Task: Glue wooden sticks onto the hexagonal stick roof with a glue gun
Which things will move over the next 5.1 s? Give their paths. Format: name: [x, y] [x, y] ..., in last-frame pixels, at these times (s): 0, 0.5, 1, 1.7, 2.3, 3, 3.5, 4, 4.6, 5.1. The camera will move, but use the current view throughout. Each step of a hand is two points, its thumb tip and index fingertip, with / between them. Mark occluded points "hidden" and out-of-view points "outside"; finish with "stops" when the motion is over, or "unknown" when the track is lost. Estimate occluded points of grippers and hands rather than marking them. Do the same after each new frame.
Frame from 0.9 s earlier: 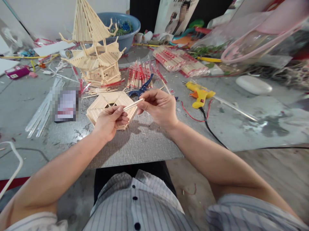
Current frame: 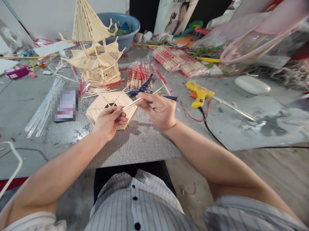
right hand: [135, 103]/[135, 99] [136, 104]/[131, 99] [147, 90]/[137, 91] [139, 103]/[136, 98] [138, 102]/[137, 99] stops

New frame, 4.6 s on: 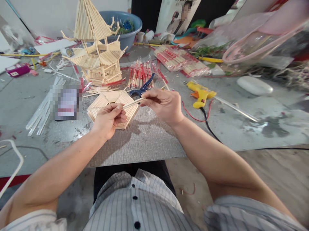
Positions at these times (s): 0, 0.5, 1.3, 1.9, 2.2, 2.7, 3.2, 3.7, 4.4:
small bundle of wooden sticks: [133, 103] [133, 103] [133, 103] [131, 96] [126, 105] stops
left hand: [121, 106]/[122, 107] [121, 106]/[122, 108] [122, 106]/[122, 108] [129, 105]/[125, 104] [127, 108]/[125, 102] [127, 105]/[122, 102] [125, 104]/[121, 104] stops
right hand: [140, 101]/[138, 100] [140, 101]/[138, 100] [140, 100]/[139, 100] [139, 93]/[144, 96] [133, 101]/[138, 105] [135, 101]/[137, 107] [134, 106]/[135, 106] stops

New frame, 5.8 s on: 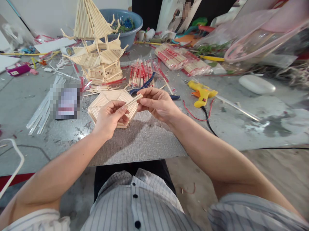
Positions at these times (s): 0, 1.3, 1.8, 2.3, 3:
small bundle of wooden sticks: [133, 101] [137, 118] [134, 117] [132, 114] [127, 110]
left hand: [130, 106]/[126, 106] [143, 124]/[135, 124] [140, 119]/[136, 119] [137, 116]/[134, 117] [131, 111]/[130, 114]
right hand: [141, 101]/[138, 94] [135, 103]/[138, 106] [135, 106]/[131, 106] [132, 109]/[128, 108] [124, 125]/[132, 123]

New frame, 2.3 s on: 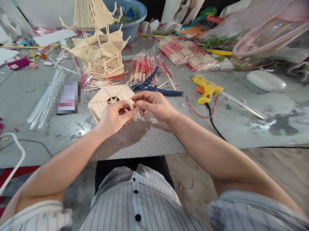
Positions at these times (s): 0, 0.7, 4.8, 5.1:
small bundle of wooden sticks: [133, 109] [128, 105] [127, 108] [126, 107]
yellow hot glue gun: [207, 88] [207, 88] [158, 113] [149, 120]
left hand: [139, 112]/[135, 112] [133, 107]/[131, 109] [128, 109]/[125, 113] [127, 108]/[126, 112]
right hand: [134, 104]/[129, 103] [125, 120]/[133, 119] [154, 124]/[160, 117] [150, 130]/[153, 121]

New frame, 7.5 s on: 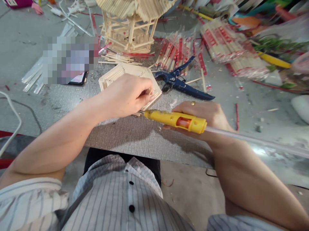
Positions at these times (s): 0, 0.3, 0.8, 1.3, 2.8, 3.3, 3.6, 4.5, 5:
small bundle of wooden sticks: [147, 94] [147, 94] [147, 94] [148, 94] [158, 67] [157, 66] [159, 67] [150, 79] [145, 92]
yellow hot glue gun: [177, 120] [176, 122] [177, 122] [184, 110] [264, 76] [264, 76] [265, 79] [228, 78] [222, 84]
left hand: [148, 95]/[145, 101] [148, 96]/[146, 102] [148, 95]/[143, 102] [148, 96]/[143, 104] [137, 62]/[148, 63] [139, 59]/[146, 62] [139, 59]/[148, 62] [154, 84]/[154, 87] [145, 98]/[144, 100]
right hand: [167, 122]/[172, 118] [170, 123]/[175, 120] [171, 123]/[176, 121] [170, 121]/[184, 118] [243, 90]/[225, 93] [240, 90]/[226, 94] [237, 93]/[224, 93] [207, 87]/[202, 92] [205, 93]/[198, 94]

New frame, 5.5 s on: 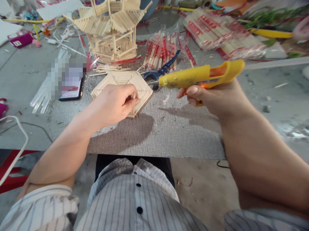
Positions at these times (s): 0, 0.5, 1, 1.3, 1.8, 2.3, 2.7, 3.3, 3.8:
yellow hot glue gun: [199, 76] [197, 85] [181, 107] [174, 113] [172, 115] [169, 117] [170, 117] [179, 90] [169, 96]
left hand: [135, 100]/[130, 103] [137, 101]/[132, 106] [137, 102]/[133, 108] [136, 102]/[134, 107] stops
right hand: [185, 90]/[184, 90] [181, 102]/[182, 95] [165, 119]/[177, 114] [163, 124]/[171, 116] [161, 126]/[168, 116] [162, 120]/[168, 117] [164, 117]/[170, 118] [170, 107]/[170, 104] [161, 108]/[168, 110]

